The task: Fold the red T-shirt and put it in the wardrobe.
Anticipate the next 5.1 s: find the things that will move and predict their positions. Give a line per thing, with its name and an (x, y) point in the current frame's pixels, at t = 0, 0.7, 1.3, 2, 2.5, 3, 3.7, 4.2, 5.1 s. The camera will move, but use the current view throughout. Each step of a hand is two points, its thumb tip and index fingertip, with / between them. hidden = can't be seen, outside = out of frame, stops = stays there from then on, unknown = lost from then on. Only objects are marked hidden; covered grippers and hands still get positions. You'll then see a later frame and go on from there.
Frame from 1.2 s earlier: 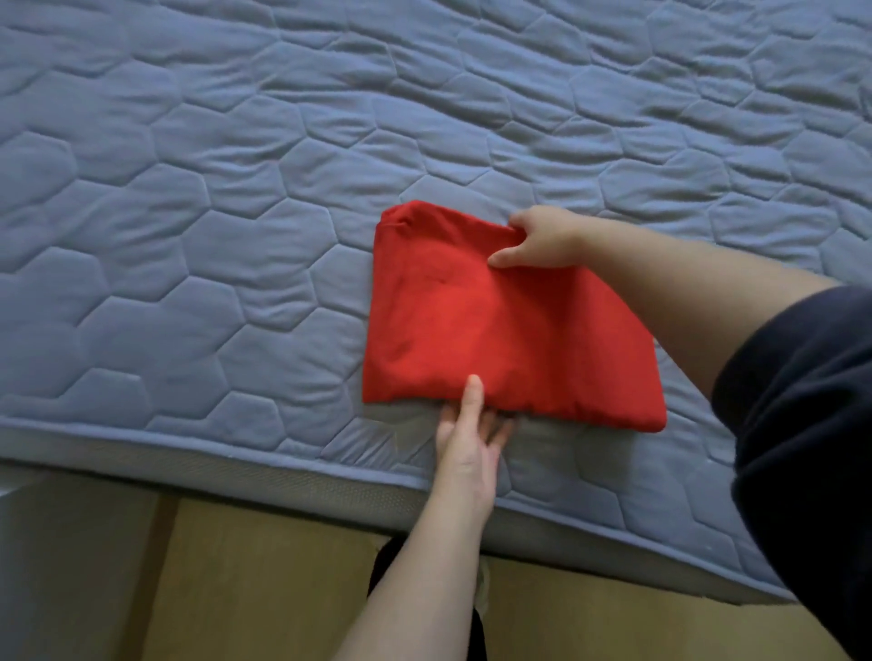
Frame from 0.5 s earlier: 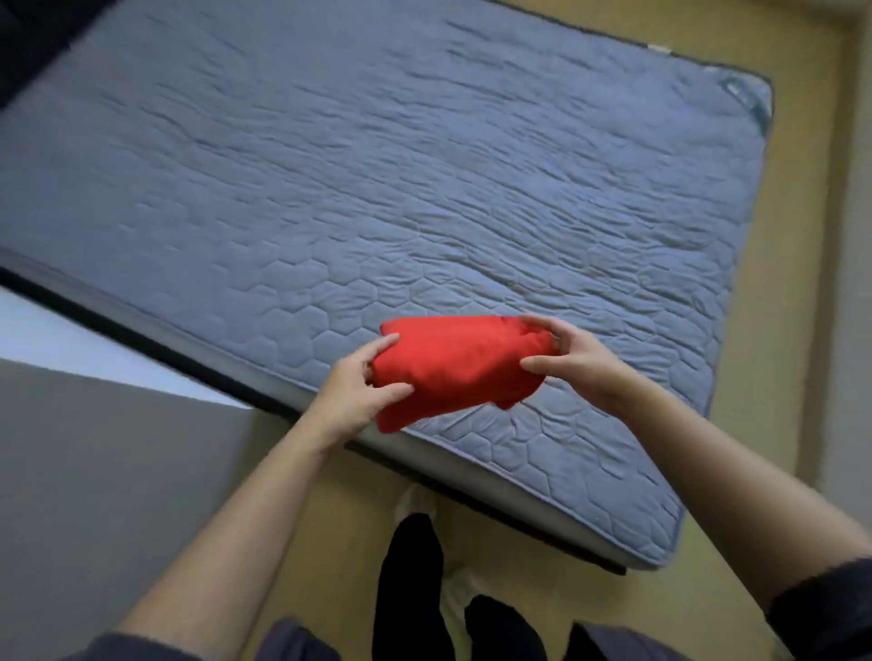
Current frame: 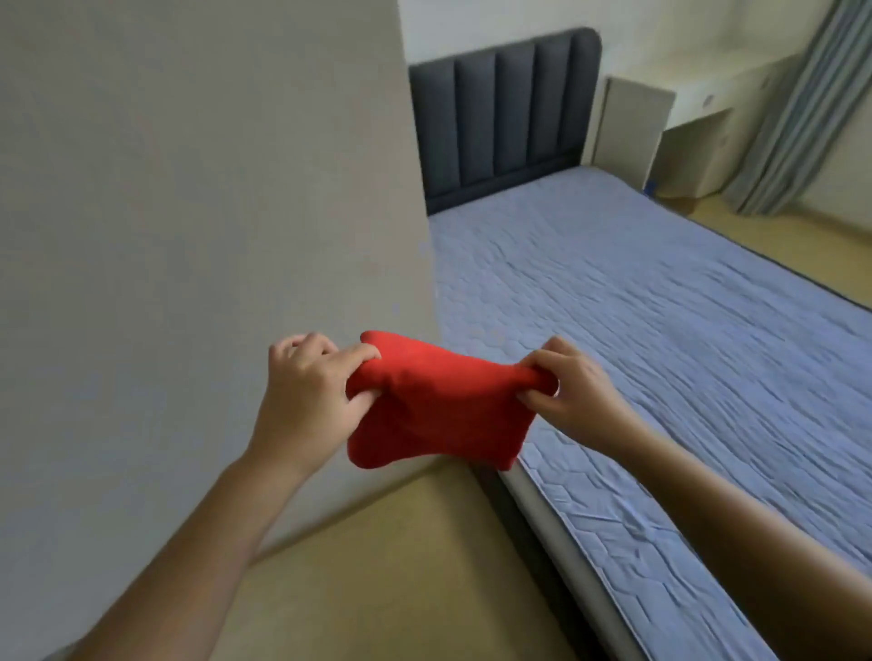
folded red T-shirt: (443, 402) outside hidden hidden hidden hidden hidden hidden hidden
left hand: (377, 386)/(378, 364) outside unknown
right hand: (524, 394)/(516, 382) outside unknown

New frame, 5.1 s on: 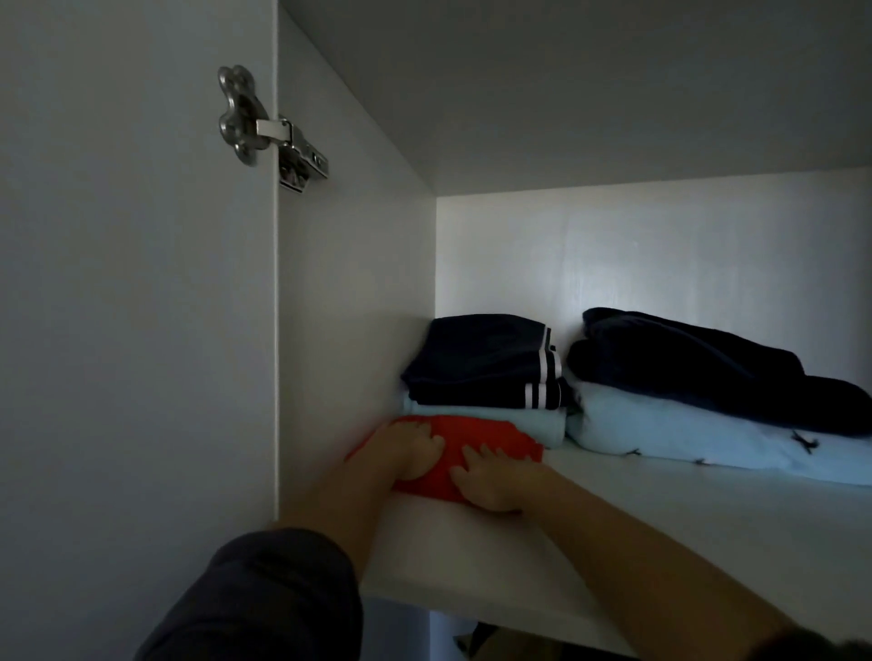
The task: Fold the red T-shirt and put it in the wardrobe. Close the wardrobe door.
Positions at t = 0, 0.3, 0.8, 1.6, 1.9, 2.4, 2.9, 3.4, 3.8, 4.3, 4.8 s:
white wardrobe door: (136, 341) (136, 341) (136, 341) outside hidden outside outside outside outside (492, 622) (486, 637)
left hand: (433, 434)/(424, 431) (435, 430)/(416, 407) outside/(232, 623) unknown
right hand: (449, 463)/(464, 438) (454, 465)/(464, 441) outside/(403, 659) unknown

